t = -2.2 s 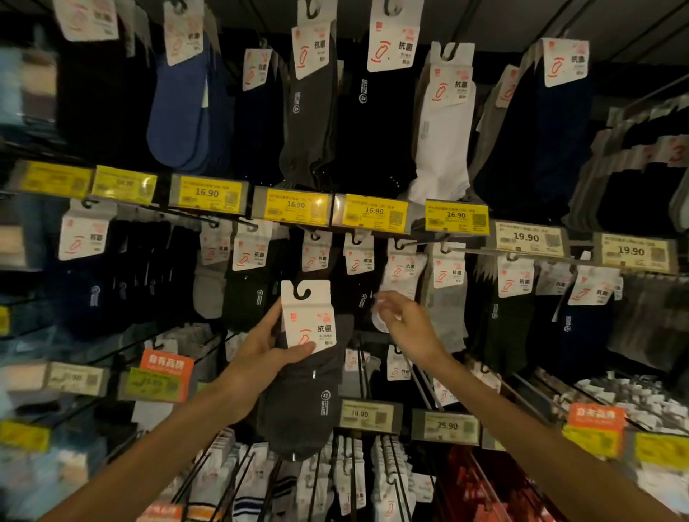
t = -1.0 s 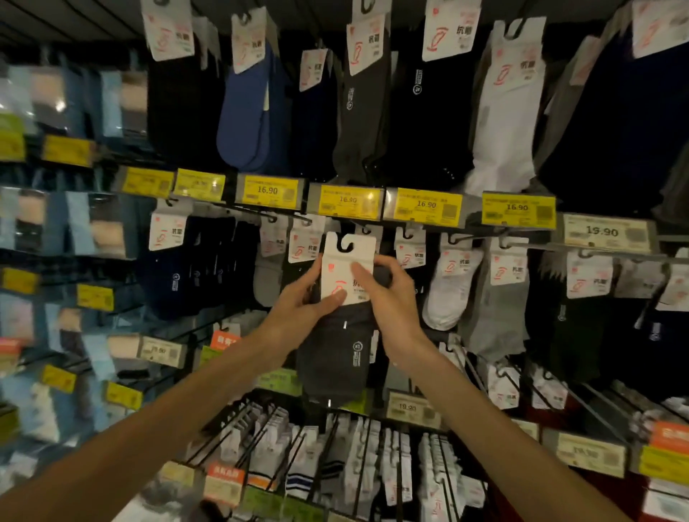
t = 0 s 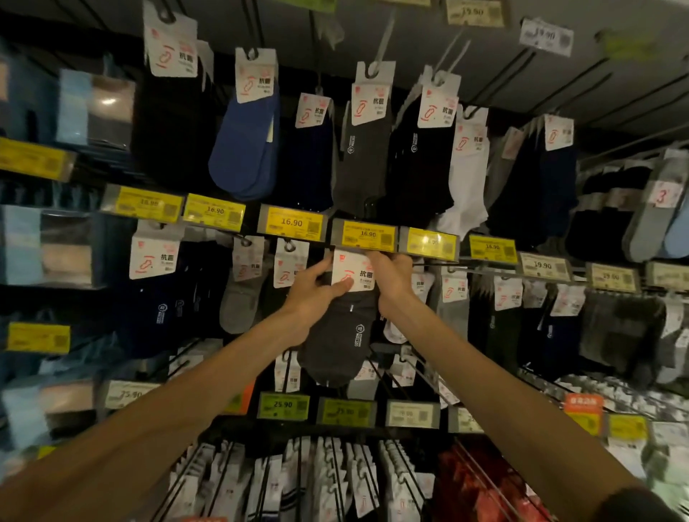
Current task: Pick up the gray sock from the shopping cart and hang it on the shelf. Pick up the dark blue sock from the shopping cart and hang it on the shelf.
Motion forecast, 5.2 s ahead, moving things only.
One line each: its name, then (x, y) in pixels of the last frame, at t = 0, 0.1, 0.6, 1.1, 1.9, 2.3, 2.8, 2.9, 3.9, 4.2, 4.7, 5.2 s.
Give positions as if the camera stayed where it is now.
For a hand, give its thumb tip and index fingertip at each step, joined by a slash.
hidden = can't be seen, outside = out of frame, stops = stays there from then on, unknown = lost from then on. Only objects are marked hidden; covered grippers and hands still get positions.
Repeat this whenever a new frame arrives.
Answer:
dark gray socks with white tag: (342, 319) (346, 321) (352, 320) (343, 299) (337, 299) (333, 299) (338, 339) (338, 339) hidden hidden hidden hidden
left hand: (351, 280)/(341, 253) (355, 282)/(342, 254) (349, 295)/(334, 261) (337, 316)/(338, 281) (335, 331)/(342, 310) (325, 339)/(333, 326) (318, 447)/(333, 441) (324, 494)/(339, 485) outside outside outside outside
right hand: (362, 254)/(362, 249) (365, 257)/(364, 252) (362, 281)/(371, 255) (339, 308)/(339, 267) (335, 304)/(333, 273) (329, 323)/(326, 292) (355, 488)/(348, 470) outside/(358, 513) outside outside outside outside

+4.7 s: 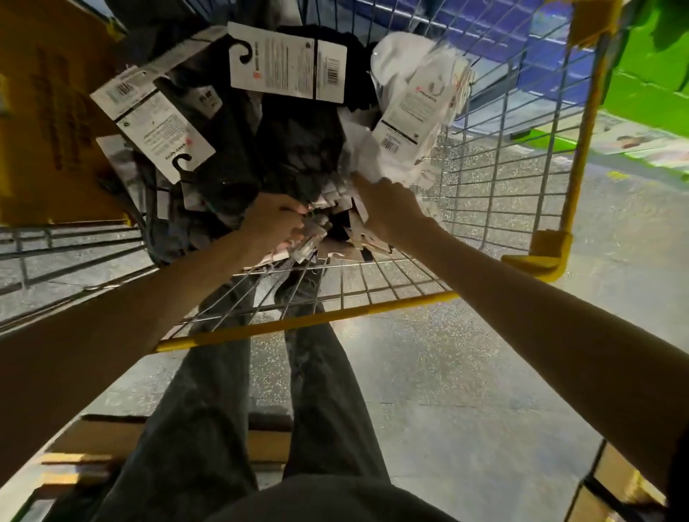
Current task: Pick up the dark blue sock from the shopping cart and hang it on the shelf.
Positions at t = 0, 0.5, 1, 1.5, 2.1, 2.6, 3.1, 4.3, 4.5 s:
white socks with white tag: (364, 178) (366, 191) (304, 200) (258, 205) (254, 175) (264, 184) (258, 185) hidden hidden
left hand: (295, 227)/(306, 217) (328, 219)/(330, 153) (326, 231)/(310, 138) (261, 189)/(290, 174) (266, 166)/(269, 152) (279, 176)/(279, 165) (271, 178)/(272, 163) unknown
right hand: (372, 210)/(352, 165) (389, 182)/(365, 149) (322, 161)/(328, 141) (344, 155)/(341, 153) (353, 238)/(354, 218) (374, 213)/(372, 209) (376, 214)/(373, 211) unknown

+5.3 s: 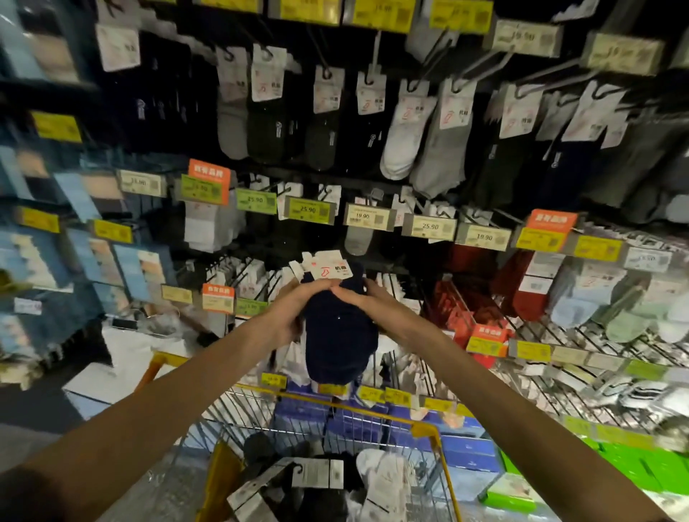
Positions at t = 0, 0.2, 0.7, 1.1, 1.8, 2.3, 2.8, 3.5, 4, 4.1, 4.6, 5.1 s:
white socks with white tag: (295, 282) (285, 275) (260, 289) (231, 284) (223, 270) (243, 243) (256, 232) (251, 237) (247, 239) (246, 239) (245, 240) (245, 234)
dark blue socks with white tag: (338, 323) (327, 319) (288, 336) (266, 319) (305, 303) (289, 270) (301, 260) (312, 252) (317, 246) (315, 250) (303, 260) (306, 257)
dark blue socks with white tag: hidden hidden hidden hidden (253, 310) (254, 285) (264, 275) stops
left hand: (338, 282)/(336, 281) (319, 262)/(331, 279) (278, 284)/(294, 304) (245, 280)/(261, 295) (238, 272)/(249, 280) (255, 248)/(255, 275) (269, 240)/(267, 263) (263, 243)/(273, 255) (260, 245)/(270, 252) (260, 245)/(270, 255) (257, 249)/(269, 258) (258, 244)/(271, 252)
right hand: (329, 287)/(330, 278) (316, 299)/(323, 284) (294, 319)/(310, 306) (256, 323)/(284, 301) (308, 302)/(327, 292) (293, 265)/(310, 248) (308, 256)/(320, 236) (321, 241)/(327, 232) (328, 246)/(337, 235) (327, 250)/(339, 239) (318, 259)/(330, 244) (321, 249)/(329, 234)

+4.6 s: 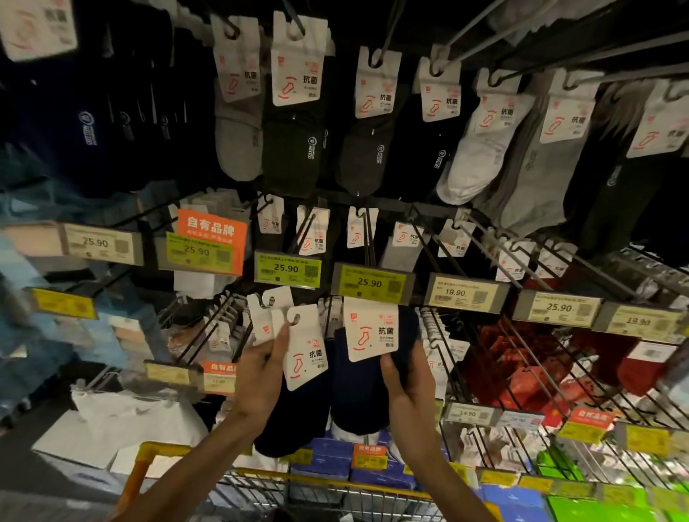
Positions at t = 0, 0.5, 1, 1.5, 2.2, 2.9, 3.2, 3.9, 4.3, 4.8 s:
white socks with white tag: (267, 316) (270, 316) (273, 318) (276, 313) (251, 315) (260, 314) (264, 314) (279, 302) (300, 330) (287, 391)
dark blue socks with white tag: (366, 366) (369, 359) (370, 376) (365, 365) (359, 322) (362, 260) (362, 244) stops
dark blue socks with white tag: (298, 385) (301, 388) (305, 390) (305, 382) (296, 378) (302, 374) (305, 371) (317, 357) (325, 409) (348, 398)
left hand: (286, 331)/(302, 339) (291, 330)/(310, 342) (294, 334)/(314, 346) (294, 326)/(313, 338) (274, 328)/(291, 334) (282, 326)/(298, 339) (287, 323)/(303, 339) (300, 305)/(316, 320) (325, 342)/(339, 358) (324, 376)/(328, 373)
right hand: (385, 358)/(396, 326) (388, 340)/(395, 312) (385, 368)/(395, 334) (384, 345)/(394, 318) (380, 313)/(389, 293) (346, 312)/(346, 308) (352, 313)/(347, 322) (362, 304)/(355, 313) (338, 369)/(346, 357) (370, 351)/(381, 350)

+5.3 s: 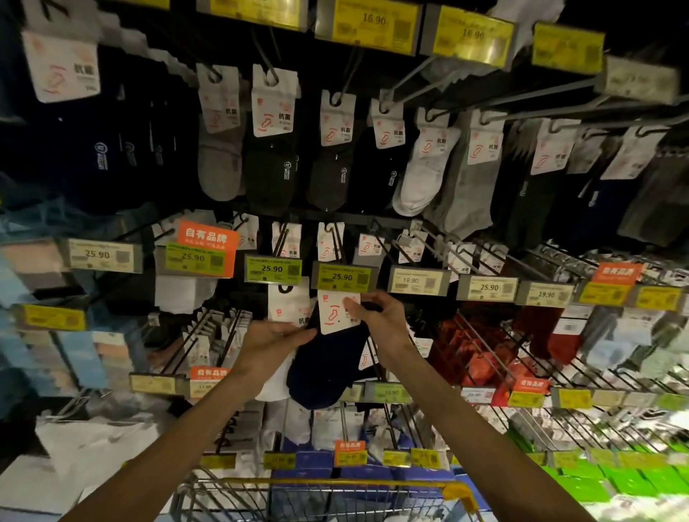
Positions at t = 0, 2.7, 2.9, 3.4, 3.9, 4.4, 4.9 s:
white socks with white tag: (280, 344) (305, 346) (317, 368) (404, 398) (522, 283) (520, 188) (501, 180)
dark blue socks with white tag: (331, 344) (331, 252) (331, 252) hidden hidden hidden hidden
left hand: (312, 335)/(312, 334) (302, 334)/(288, 301) (318, 354)/(298, 317) (415, 390)/(391, 319) (530, 278)/(506, 197) (552, 156)/(515, 112) (527, 141)/(501, 109)
right hand: (345, 303)/(352, 301) (329, 314)/(323, 319) (354, 336)/(343, 330) (415, 371)/(413, 340) (548, 251)/(562, 217) (558, 131)/(564, 110) (541, 120)/(543, 101)

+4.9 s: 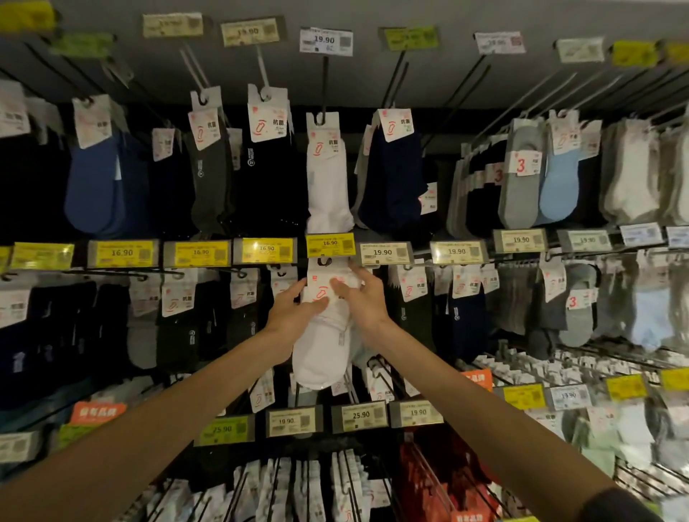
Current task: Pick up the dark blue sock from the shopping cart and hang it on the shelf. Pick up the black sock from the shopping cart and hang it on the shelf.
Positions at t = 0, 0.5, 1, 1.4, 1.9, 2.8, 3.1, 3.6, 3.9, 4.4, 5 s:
white socks with white tag: (324, 326) (323, 310) (322, 314) (321, 311) (321, 307) hidden hidden hidden hidden hidden hidden
left hand: (328, 298)/(315, 277) (304, 326)/(293, 293) (296, 341)/(296, 295) (287, 335)/(297, 291) (286, 336)/(291, 302) outside outside outside outside outside outside
right hand: (334, 283)/(342, 268) (319, 322)/(321, 284) (320, 313)/(318, 283) (322, 304)/(317, 283) (327, 309)/(316, 285) outside outside outside outside outside outside

